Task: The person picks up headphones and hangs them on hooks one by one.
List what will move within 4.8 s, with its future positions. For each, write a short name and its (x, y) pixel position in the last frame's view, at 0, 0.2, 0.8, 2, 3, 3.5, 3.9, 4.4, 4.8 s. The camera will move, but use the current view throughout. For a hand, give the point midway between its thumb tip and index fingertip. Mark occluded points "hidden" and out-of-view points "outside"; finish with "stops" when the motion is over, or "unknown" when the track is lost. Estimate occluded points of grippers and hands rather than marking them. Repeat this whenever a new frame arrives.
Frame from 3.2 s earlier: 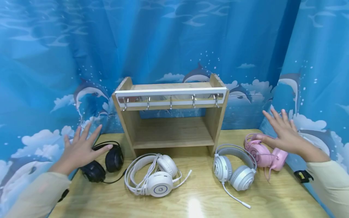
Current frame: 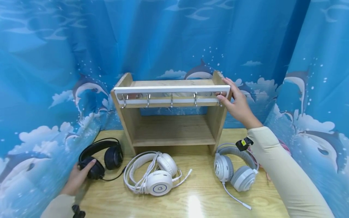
black headphones: (101, 159) (101, 159) (102, 159) (102, 158) (95, 148) (91, 147) (95, 148) (108, 139) (116, 136)
left hand: (84, 161) (85, 162) (82, 160) (83, 160) (71, 144) (63, 145) (68, 144) (82, 137) (92, 134)

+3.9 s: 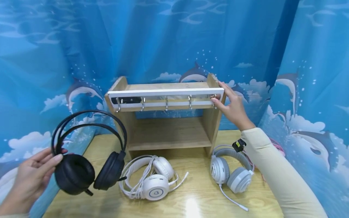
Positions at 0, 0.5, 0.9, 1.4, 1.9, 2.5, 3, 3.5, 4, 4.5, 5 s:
black headphones: (89, 153) (103, 144) (111, 140) (115, 140) (117, 142) (121, 139) stops
left hand: (61, 149) (75, 142) (86, 138) (92, 139) (96, 142) (100, 142) (100, 140) (97, 141) (92, 145) (98, 157) (107, 173)

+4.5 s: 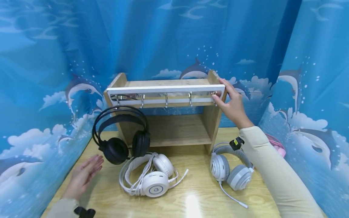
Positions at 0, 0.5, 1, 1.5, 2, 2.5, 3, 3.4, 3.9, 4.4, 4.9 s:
white headphones with wrapped cable: (148, 174) (148, 174) (148, 174) (148, 174) (148, 174) (148, 175) (154, 183) (162, 187) (169, 188) (170, 185) (163, 182)
left hand: (98, 154) (107, 170) (114, 183) (121, 184) (124, 185) (124, 185) (128, 189) (137, 188) (141, 185) (142, 178) (138, 171)

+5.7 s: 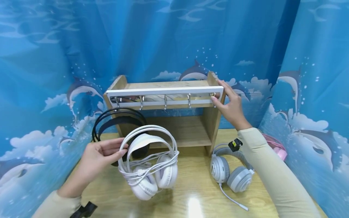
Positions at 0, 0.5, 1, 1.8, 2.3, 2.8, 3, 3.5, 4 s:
white headphones with wrapped cable: (149, 162) (141, 143) (140, 136) (144, 141) stops
left hand: (126, 145) (115, 127) (113, 121) (120, 125) (122, 126) (122, 127) (121, 127) (119, 126) (105, 111)

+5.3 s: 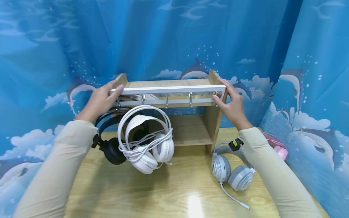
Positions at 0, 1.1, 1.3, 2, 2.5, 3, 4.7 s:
right hand: (216, 88) (231, 106) (237, 120) (248, 159) (255, 165) stops

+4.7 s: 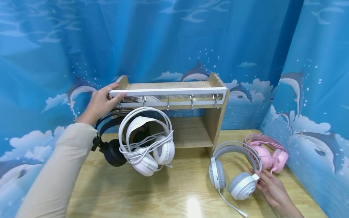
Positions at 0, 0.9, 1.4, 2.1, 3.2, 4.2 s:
gray and white headphones: (234, 171) (215, 167) (210, 158) (193, 143) (190, 143) (192, 139)
right hand: (256, 170) (239, 155) (236, 142) (218, 130) (212, 131) (212, 131)

